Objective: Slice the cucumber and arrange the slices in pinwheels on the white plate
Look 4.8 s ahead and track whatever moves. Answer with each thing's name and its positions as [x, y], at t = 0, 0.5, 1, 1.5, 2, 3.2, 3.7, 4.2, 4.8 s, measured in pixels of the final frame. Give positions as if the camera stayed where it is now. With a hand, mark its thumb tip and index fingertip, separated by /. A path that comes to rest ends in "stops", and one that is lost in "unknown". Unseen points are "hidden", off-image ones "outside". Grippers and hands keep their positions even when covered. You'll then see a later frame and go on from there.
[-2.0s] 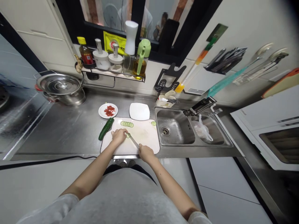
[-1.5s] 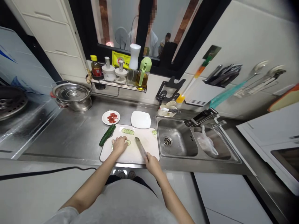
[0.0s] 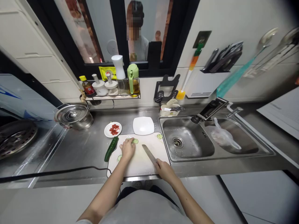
kitchen knife: [151, 157] [152, 155] [150, 154] [146, 162] [144, 162] [144, 158] [151, 160] [150, 160] [148, 158]
cucumber slice: hidden hidden [134, 149] [133, 152] [133, 152] [133, 152] [134, 152] [127, 155] [120, 157]
left hand: [133, 143]/[134, 138] [135, 141]/[137, 140] [131, 148]/[132, 147] [129, 151]/[130, 149] [129, 151]/[131, 150] [128, 151]/[131, 149] [130, 153]/[131, 151] [123, 155]/[124, 153] [116, 159]/[117, 157]
right hand: [156, 163]/[156, 165] [157, 162]/[157, 163] [156, 162]/[155, 163] [152, 168]/[153, 169] [151, 168]/[151, 169] [150, 163]/[150, 165] [156, 166]/[156, 168] [156, 167]/[157, 168] [154, 165]/[155, 166]

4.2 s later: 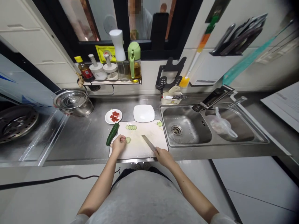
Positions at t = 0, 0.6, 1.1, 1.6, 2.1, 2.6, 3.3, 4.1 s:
kitchen knife: [150, 145] [149, 144] [150, 143] [152, 143] [150, 143] [146, 150] [141, 148] [140, 146]
cucumber slice: [128, 140] [122, 142] [121, 143] [121, 143] hidden hidden hidden hidden
cucumber slice: [128, 127] [128, 127] [128, 127] [131, 129] [135, 132] [133, 139] stops
left hand: [125, 141]/[125, 139] [118, 144]/[118, 142] [125, 137]/[126, 134] [134, 128]/[135, 126] [132, 132]/[133, 131] [129, 140]/[131, 137] stops
right hand: [156, 151]/[156, 152] [154, 149]/[154, 151] [155, 149]/[155, 150] [157, 149]/[157, 151] [156, 149]/[156, 151] [152, 154]/[152, 155] [148, 153]/[147, 153] [146, 152]/[146, 151]

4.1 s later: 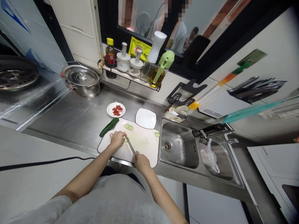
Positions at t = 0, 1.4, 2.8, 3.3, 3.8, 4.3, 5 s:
kitchen knife: [132, 149] [140, 149] [144, 151] [137, 154] [134, 152] [133, 148] [133, 148]
cucumber slice: [126, 139] [115, 139] [113, 139] hidden hidden hidden hidden
cucumber slice: [126, 126] [126, 126] [131, 130] [127, 139] stops
left hand: [123, 138]/[126, 137] [112, 139]/[113, 137] [131, 130]/[131, 130] [125, 138]/[127, 137] stops
right hand: [137, 157]/[136, 156] [143, 157]/[143, 158] [147, 159]/[146, 160] [141, 162]/[141, 163] [140, 161]/[138, 160] [138, 158]/[136, 156] [138, 157]/[137, 156]

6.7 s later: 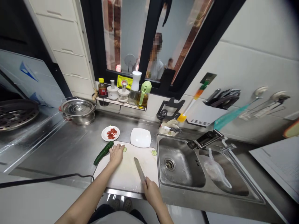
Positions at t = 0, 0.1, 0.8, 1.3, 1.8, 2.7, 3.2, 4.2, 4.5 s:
kitchen knife: [141, 172] [141, 173] [140, 175] [140, 175] [140, 174] [130, 176] [128, 173] [126, 170] [130, 174]
cucumber slice: hidden hidden hidden hidden [124, 152] [122, 161] stops
left hand: [120, 151]/[124, 147] [121, 150]/[125, 148] [121, 149]/[124, 148] [123, 149]/[124, 150] [124, 150]/[124, 150] [119, 161]/[122, 159] stops
right hand: [145, 181]/[144, 181] [146, 182]/[144, 181] [145, 186]/[143, 186] [145, 185]/[144, 186] [143, 184]/[143, 185] [135, 187]/[134, 187] [134, 187]/[132, 183] [133, 184]/[131, 181] [135, 183]/[135, 183]

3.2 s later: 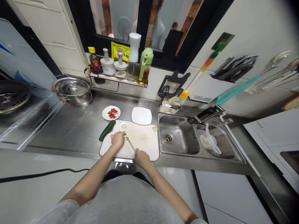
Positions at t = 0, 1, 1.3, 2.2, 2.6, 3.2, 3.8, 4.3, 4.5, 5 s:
kitchen knife: [132, 146] [131, 144] [134, 147] [143, 144] [144, 145] [145, 145] [139, 147] [137, 149] [137, 147] [135, 146]
cucumber slice: [127, 138] [125, 138] [127, 138] [116, 140] hidden hidden hidden hidden hidden hidden
cucumber slice: [124, 126] [124, 126] [124, 126] [124, 126] [124, 124] [127, 126] [131, 137] stops
left hand: [123, 137]/[125, 135] [123, 137]/[125, 135] [124, 136]/[126, 135] [114, 139]/[116, 139] [124, 128]/[124, 124] [123, 127]/[125, 126] [124, 137]/[126, 135] stops
right hand: [138, 156]/[136, 153] [137, 154]/[135, 152] [140, 153]/[139, 154] [146, 151]/[146, 153] [148, 152]/[147, 153] [148, 152]/[148, 152] [144, 154]/[144, 156] [143, 156]/[142, 157] [143, 155]/[141, 155] [142, 154]/[139, 152]

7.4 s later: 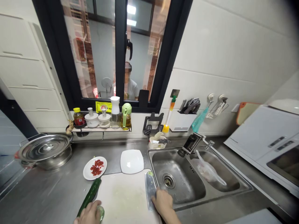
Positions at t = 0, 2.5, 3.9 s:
kitchen knife: [150, 190] [150, 181] [150, 181]
square white plate: [132, 161] [129, 202] [127, 205]
right hand: [154, 195]/[155, 191] [143, 189]/[142, 185] [143, 190]/[142, 183]

